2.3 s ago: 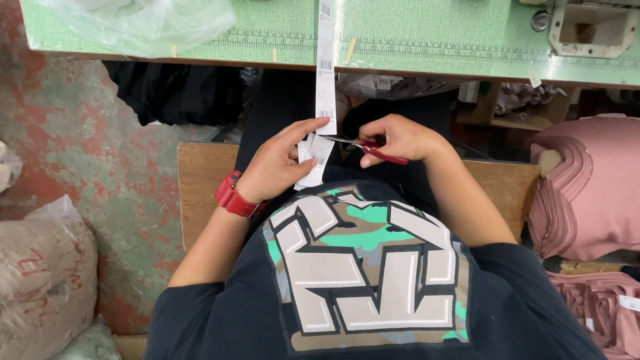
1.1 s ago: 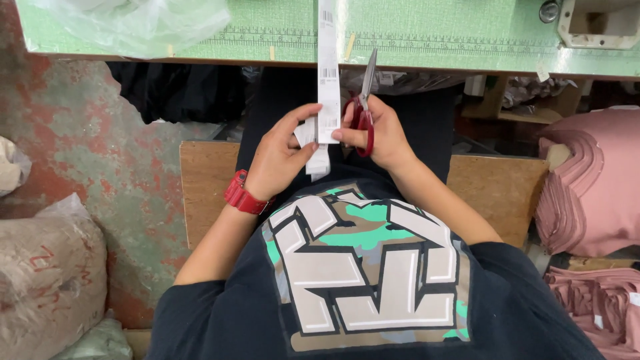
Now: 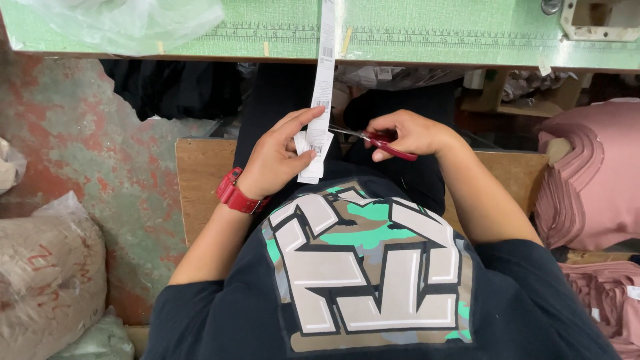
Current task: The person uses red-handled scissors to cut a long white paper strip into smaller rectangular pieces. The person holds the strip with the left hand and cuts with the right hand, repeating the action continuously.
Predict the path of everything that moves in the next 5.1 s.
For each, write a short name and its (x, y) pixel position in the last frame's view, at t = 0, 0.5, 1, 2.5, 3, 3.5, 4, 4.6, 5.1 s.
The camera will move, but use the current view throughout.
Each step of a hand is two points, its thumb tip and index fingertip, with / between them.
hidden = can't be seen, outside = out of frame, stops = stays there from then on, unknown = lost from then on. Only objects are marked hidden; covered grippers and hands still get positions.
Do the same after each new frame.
red-handled scissors: (374, 140) (364, 135) (362, 135) (349, 133) (375, 140) (365, 138) (364, 138) (365, 106) (356, 138)
long white label strip: (324, 76) (326, 74) (325, 72) (328, 75) (329, 74) (329, 73) (328, 70) (337, 79) (337, 77)
left hand: (307, 153)/(320, 111) (308, 154)/(320, 111) (306, 157)/(320, 113) (319, 137)/(327, 115) (313, 148)/(325, 110) (312, 153)/(323, 112) (310, 153)/(323, 113) (310, 144)/(320, 112) (324, 140)/(329, 121)
right hand: (369, 160)/(365, 145) (358, 154)/(357, 138) (359, 154)/(363, 140) (329, 151)/(337, 136) (373, 157)/(377, 144) (361, 157)/(364, 142) (362, 156)/(370, 143) (328, 137)/(343, 116) (332, 155)/(342, 141)

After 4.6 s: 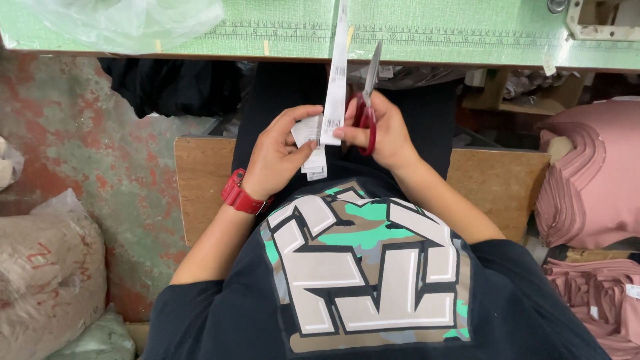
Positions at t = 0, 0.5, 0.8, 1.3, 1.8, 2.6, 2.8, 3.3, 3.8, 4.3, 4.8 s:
red-handled scissors: (366, 106) (356, 138) (366, 139) (371, 141) (367, 140) (372, 92) (371, 118) (363, 136) (378, 154) (368, 146) (368, 145)
stack of cut white labels: (310, 149) (321, 149) (318, 154) (317, 157) (316, 158) (318, 156) (318, 150) (325, 157) (314, 163) stops
left hand: (310, 144)/(320, 112) (325, 141)/(329, 121) (320, 146)/(329, 116) (316, 151)/(329, 115) (314, 153)/(328, 115) (316, 150)/(330, 112) (319, 146)/(327, 114) (335, 145)/(337, 122) (311, 157)/(327, 122) stops
right hand: (328, 137)/(343, 115) (332, 155)/(342, 141) (355, 158)/(359, 143) (365, 163)/(373, 143) (361, 162)/(366, 143) (336, 121)/(351, 102) (337, 144)/(351, 126) (337, 151)/(349, 137) (371, 174)/(372, 158) (363, 165)/(364, 149) (364, 164)/(374, 150)

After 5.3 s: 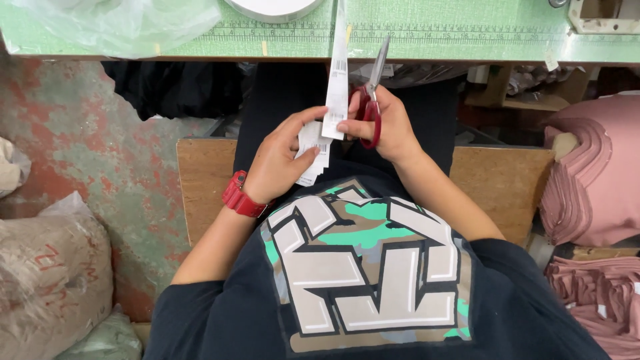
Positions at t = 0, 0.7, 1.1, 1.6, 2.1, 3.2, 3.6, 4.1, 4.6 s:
red-handled scissors: (371, 100) (352, 142) (386, 143) (370, 142) (366, 141) (363, 100) (355, 131) (372, 127) (377, 135)
long white label strip: (338, 76) (337, 79) (327, 81) (327, 80) (328, 80) (329, 78) (329, 79) (323, 76) (328, 79)
left hand: (313, 149)/(326, 108) (327, 147)/(327, 117) (311, 148)/(323, 126) (312, 151)/(324, 119) (314, 150)/(327, 118) (314, 146)/(329, 112) (316, 139)/(332, 117) (316, 139)/(325, 112) (317, 153)/(327, 115)
right hand: (334, 128)/(348, 109) (328, 161)/(336, 146) (374, 161)/(378, 144) (366, 167)/(370, 145) (360, 162)/(364, 143) (331, 130)/(343, 106) (330, 152)/(339, 134) (359, 145)/(360, 132) (370, 157)/(374, 138)

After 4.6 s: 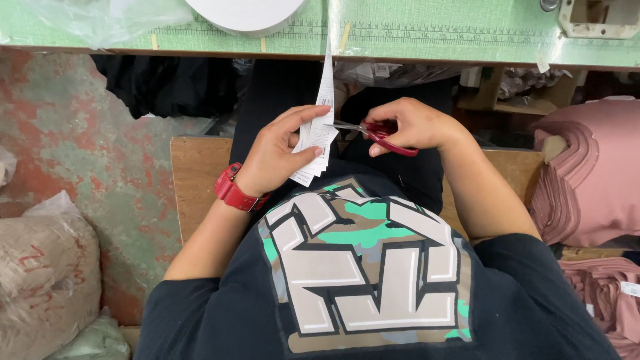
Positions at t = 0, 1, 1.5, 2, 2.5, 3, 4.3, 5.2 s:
red-handled scissors: (374, 133) (365, 135) (361, 134) (359, 88) (350, 142) (363, 132) (365, 139) (377, 80)
stack of cut white labels: (313, 156) (309, 154) (309, 154) (312, 151) (312, 143) (313, 148) (311, 157) (315, 155)
left hand: (315, 150)/(325, 112) (310, 149)/(322, 106) (308, 150)/(321, 108) (314, 146)/(327, 103) (317, 139)/(325, 105) (315, 138)/(316, 89) (313, 149)/(327, 108) (315, 150)/(330, 108)
right hand: (367, 155)/(371, 137) (357, 155)/(358, 136) (356, 155)/(361, 139) (326, 115)/(339, 98) (326, 155)/(335, 141) (349, 149)/(352, 135) (357, 162)/(360, 140) (350, 106)/(357, 92)

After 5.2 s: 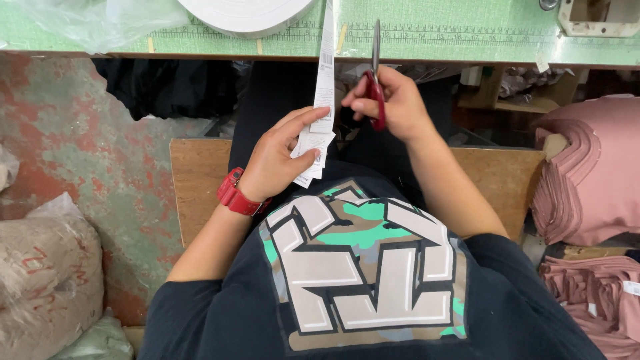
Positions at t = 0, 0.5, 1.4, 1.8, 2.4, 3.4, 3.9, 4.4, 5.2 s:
red-handled scissors: (375, 82) (362, 105) (379, 136) (369, 133) (362, 133) (419, 111) (454, 129) (430, 122) (371, 150)
long white label strip: (325, 72) (332, 82) (325, 77) (324, 76) (324, 72) (328, 36) (328, 36) (325, 41) (321, 76)
stack of cut white labels: (313, 157) (300, 133) (307, 149) (308, 152) (307, 151) (440, 62) hidden hidden hidden
left hand: (313, 153)/(327, 111) (303, 130)/(310, 101) (304, 134)/(317, 106) (305, 136)/(319, 105) (306, 138)/(322, 105) (417, 96)/(440, 89) (411, 96)/(420, 97) (324, 86)/(301, 95) (307, 119)/(323, 92)
right hand: (348, 108)/(355, 93) (328, 130)/(342, 112) (366, 156)/(371, 137) (361, 158)/(365, 132) (355, 156)/(363, 136) (421, 108)/(414, 97) (427, 121)/(442, 115) (406, 132)/(411, 106) (361, 166)/(358, 152)

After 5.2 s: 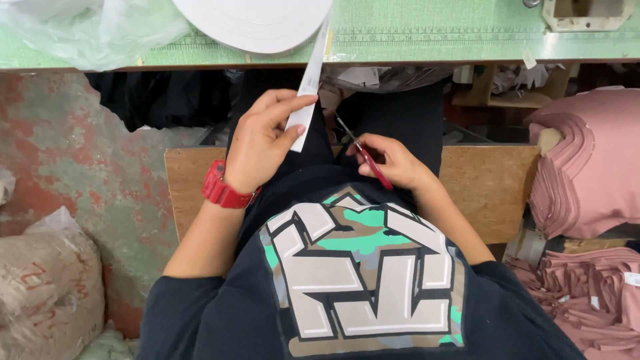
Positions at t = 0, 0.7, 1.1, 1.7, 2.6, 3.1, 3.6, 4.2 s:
red-handled scissors: (364, 153) (353, 157) (355, 156) (366, 156) (352, 156) (365, 125) (358, 131) (351, 148)
long white label strip: (310, 82) (281, 67) (311, 82) (320, 95) (322, 92) (328, 81) (332, 93) (328, 90)
large white label roll: (253, 18) (282, 12) (277, 16) stops
small cut white label pieces: hidden hidden hidden hidden hidden (306, 164) (306, 141) (314, 167)
left hand: (298, 125)/(312, 98) (292, 70)/(290, 46) (296, 139)/(316, 110) (310, 144)/(328, 113) (306, 157)/(322, 124) (309, 158)/(324, 123) (307, 138)/(311, 100) (312, 149)/(321, 104)
right hand: (355, 169)/(352, 155) (341, 169)/(341, 153) (345, 166)/(342, 156) (358, 173)/(352, 162) (345, 178)/(341, 163) (341, 153)/(343, 135) (326, 155)/(339, 138) (333, 169)/(339, 153)

